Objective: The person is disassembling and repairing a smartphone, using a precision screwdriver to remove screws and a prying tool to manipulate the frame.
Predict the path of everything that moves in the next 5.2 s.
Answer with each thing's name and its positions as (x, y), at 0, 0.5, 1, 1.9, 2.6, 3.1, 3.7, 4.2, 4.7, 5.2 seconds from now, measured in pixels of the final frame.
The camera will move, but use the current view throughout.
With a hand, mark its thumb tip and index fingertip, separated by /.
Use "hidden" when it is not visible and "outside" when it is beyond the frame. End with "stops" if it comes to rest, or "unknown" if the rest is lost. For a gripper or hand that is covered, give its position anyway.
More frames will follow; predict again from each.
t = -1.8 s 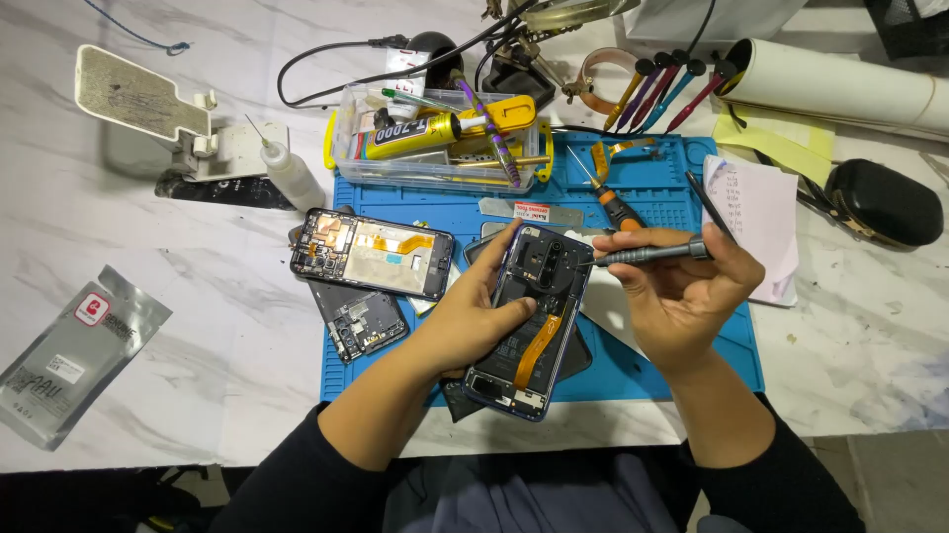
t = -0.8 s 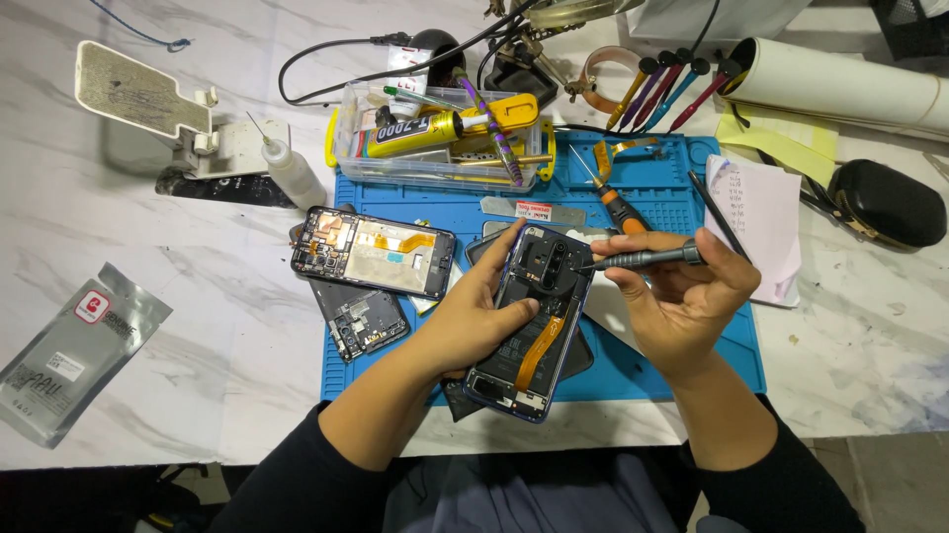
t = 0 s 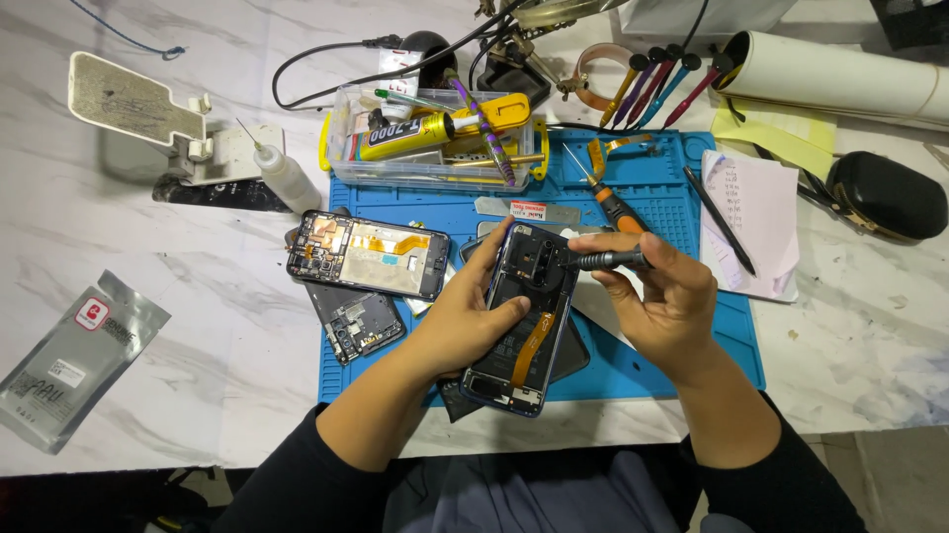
blue smartphone with back removed: (523, 318) (523, 319) (523, 317) (547, 323) (538, 326) (508, 276) (332, 191) (342, 192) (354, 196) (358, 197)
grey precision screwdriver: (608, 259) (610, 257) (606, 259) (684, 295) (713, 275) (657, 262) (564, 265) (566, 282) (565, 296) (566, 305)
left hand: (521, 301)/(510, 213) (524, 300)/(511, 217) (524, 300)/(511, 215) (543, 314)/(542, 221) (536, 303)/(525, 223) (500, 271)/(464, 201) (315, 204)/(276, 149) (322, 202)/(286, 148) (337, 202)/(305, 148) (336, 201)/(311, 152)
right hand: (593, 274)/(642, 230) (596, 274)/(648, 227) (591, 276)/(643, 230) (674, 311)/(767, 303) (709, 281)/(810, 273) (645, 267)/(720, 248) (565, 274)/(553, 253) (555, 305)/(549, 275) (556, 308)/(549, 272) (567, 312)/(555, 284)

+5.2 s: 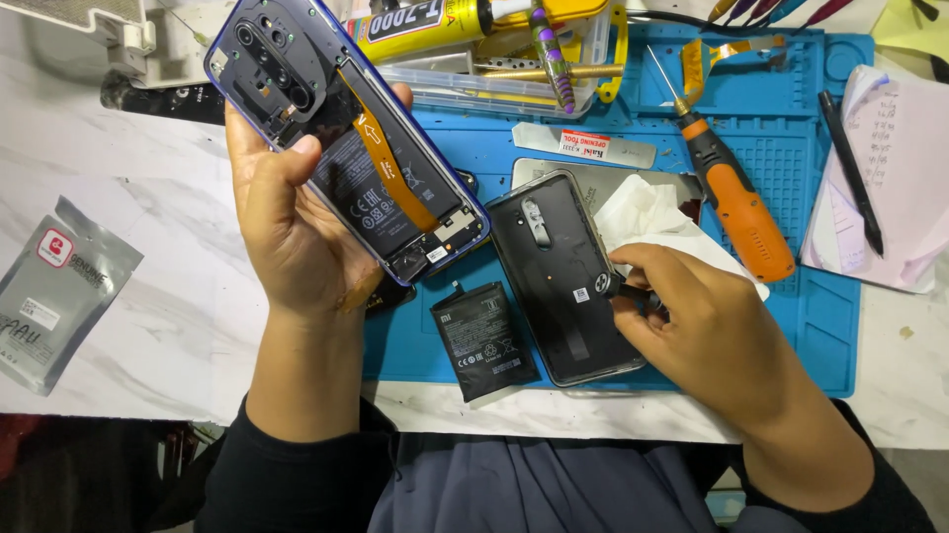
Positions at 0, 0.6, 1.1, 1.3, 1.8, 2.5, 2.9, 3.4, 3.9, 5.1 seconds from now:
blue smartphone with back removed: (348, 133) (440, 165) (595, 300) (611, 324) (613, 328) (616, 328) (611, 334) (613, 352) (613, 346) (605, 339)
grey precision screwdriver: (629, 290) (790, 227) (863, 300) (867, 305) (860, 311) (849, 306) (814, 308) (814, 300) (787, 289) (804, 247)
left hand: (313, 144)/(276, 55) (367, 142)/(479, 99) (537, 234)/(654, 273) (557, 256)/(670, 292) (556, 262)/(666, 286) (567, 272)/(662, 277) (572, 276)/(656, 277) (584, 278)/(678, 303) (581, 278)/(661, 285) (568, 260)/(669, 301)
right hand: (627, 297)/(618, 263) (829, 214)/(786, 210) (787, 281)/outside (773, 284)/outside (770, 290)/outside (752, 290)/outside (732, 291)/outside (778, 311)/outside (719, 313)/(892, 298) (753, 269)/(925, 223)

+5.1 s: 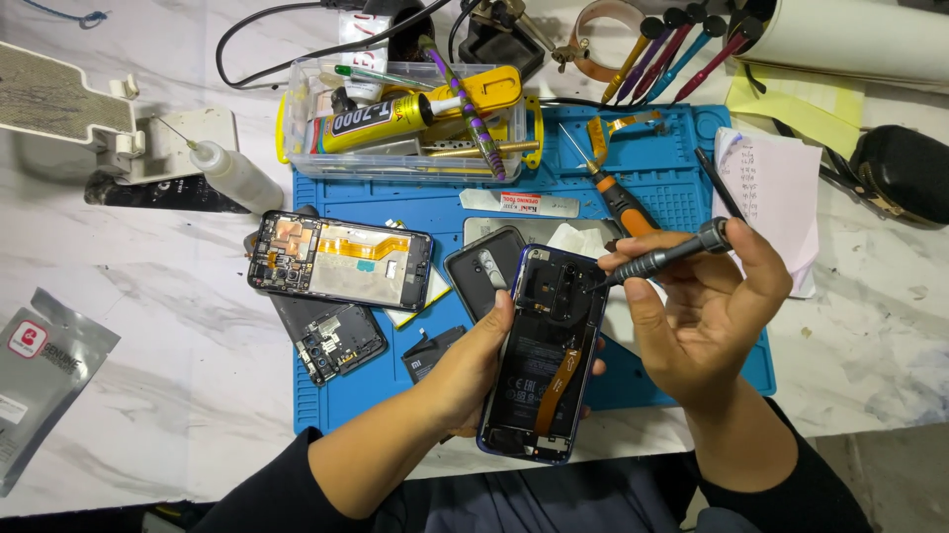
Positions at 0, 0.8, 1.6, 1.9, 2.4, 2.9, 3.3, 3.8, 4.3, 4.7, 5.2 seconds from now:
grey precision screwdriver: (660, 259) (657, 268) (656, 263) (652, 263) (669, 265) (628, 273) (611, 273) (606, 277) (606, 275) (602, 285) (597, 308)
left hand: (502, 291)/(593, 319) (498, 287)/(594, 323) (501, 296)/(588, 315) (501, 293)/(587, 315) (493, 289)/(593, 325) (526, 320)/(571, 294) (532, 325)/(576, 288) (531, 329)/(570, 284) stops
right hand: (636, 281)/(720, 232) (628, 285)/(718, 254) (629, 297)/(719, 236) (623, 292)/(716, 238) (640, 285)/(741, 248) (606, 302)/(694, 242) (589, 301)/(673, 237) (584, 302)/(664, 239) (586, 301)/(668, 238) (584, 311)/(665, 255) (574, 325)/(649, 302)

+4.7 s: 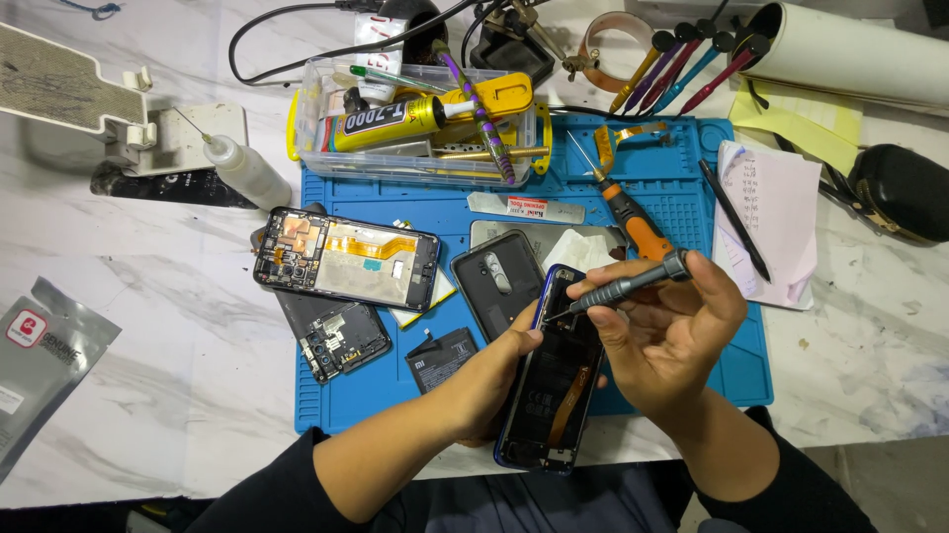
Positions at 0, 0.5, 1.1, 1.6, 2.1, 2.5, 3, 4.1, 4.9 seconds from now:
blue smartphone with back removed: (550, 370) (548, 370) (546, 369) (546, 374) (546, 379) (545, 381) (546, 390) (541, 382) (543, 393)
grey precision screwdriver: (620, 289) (615, 311) (599, 322) (600, 327) (610, 328) (600, 335) (610, 351) (608, 336) (600, 325)
left hand: (543, 333)/(585, 291) (541, 336)/(578, 288) (535, 372)/(559, 286) (546, 389)/(564, 294) (551, 391)/(569, 299) (550, 395)/(568, 303) (553, 401)/(573, 308) (552, 387)/(575, 316) (551, 398)/(574, 316)
right hand: (600, 314)/(684, 261) (589, 328)/(670, 306) (573, 334)/(663, 327) (593, 344)/(660, 333) (595, 355)/(681, 330) (594, 352)/(651, 345) (566, 367)/(623, 363) (586, 343)/(671, 337) (581, 361)/(656, 314)

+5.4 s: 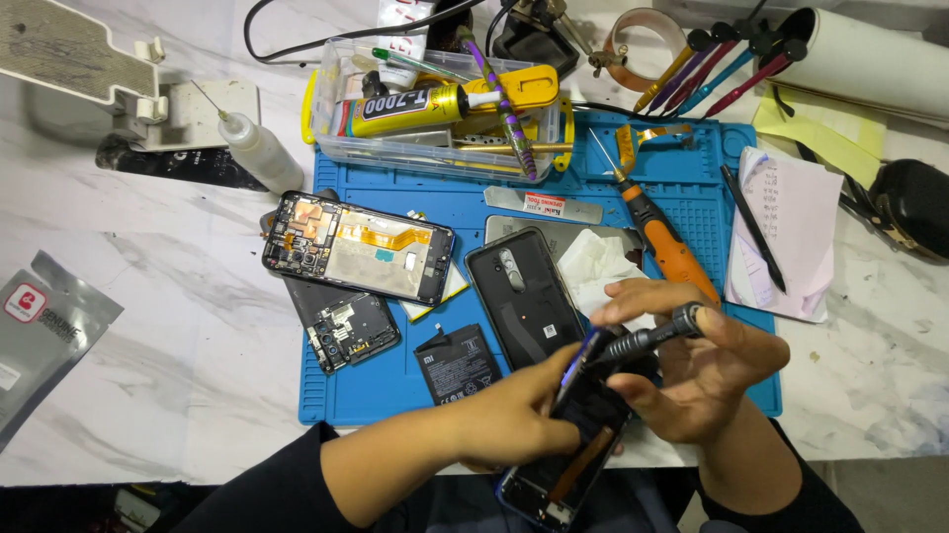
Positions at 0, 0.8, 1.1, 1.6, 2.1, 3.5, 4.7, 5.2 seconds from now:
blue smartphone with back removed: (569, 431) (565, 424) (567, 420) (571, 421) (575, 409) (565, 399) (557, 397) (572, 375)
grey precision screwdriver: (642, 341) (642, 380) (644, 384) (672, 366) (658, 354) (633, 392) (611, 364) (722, 355)
left hand: (583, 435)/(614, 352) (571, 429)/(596, 347) (579, 430)/(594, 346) (580, 434)/(606, 356) (580, 424)/(604, 346) (565, 414)/(590, 328) (563, 404)/(585, 320) (573, 405)/(595, 312)
right hand: (615, 381)/(708, 324) (587, 407)/(643, 362) (656, 392)/(625, 371) (706, 340)/(634, 349) (625, 350)/(618, 323) (587, 403)/(615, 376) (572, 369)/(630, 384) (690, 341)/(836, 372)

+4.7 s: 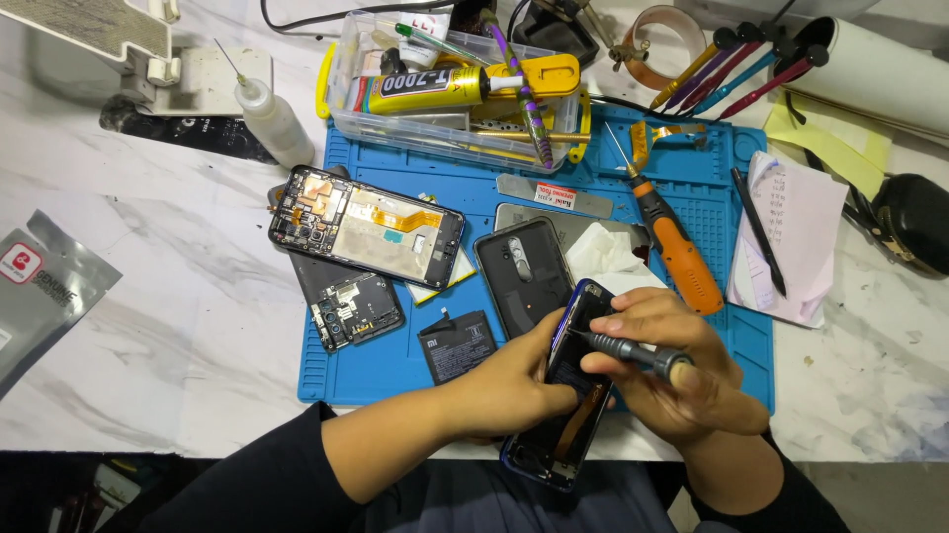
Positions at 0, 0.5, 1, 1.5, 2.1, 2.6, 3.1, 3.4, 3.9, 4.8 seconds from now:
blue smartphone with back removed: (565, 385) (585, 363) (587, 368) (572, 355) (544, 290) (563, 275) (557, 270) (554, 280) (532, 308) (538, 314)
grey precision screwdriver: (630, 351) (742, 347) (789, 328) (771, 324) hidden hidden hidden hidden hidden hidden
left hand: (572, 392)/(596, 310) (585, 392)/(609, 302) (582, 365)/(615, 298) (549, 295)/(591, 285) (461, 251)/(530, 252) (42, 232)/(57, 203) (101, 208)/(120, 215) (70, 223)/(103, 205) (503, 233)/(510, 244) (539, 227)/(541, 240)
right hand: (587, 356)/(653, 369) (708, 333)/(860, 366) (764, 339)/(928, 337) (765, 330)/(905, 321) (567, 340)/(543, 318) (586, 328)/(562, 294) (580, 327)/(558, 294) (579, 338)/(550, 304) (564, 357)/(532, 333) (564, 359)/(534, 340)

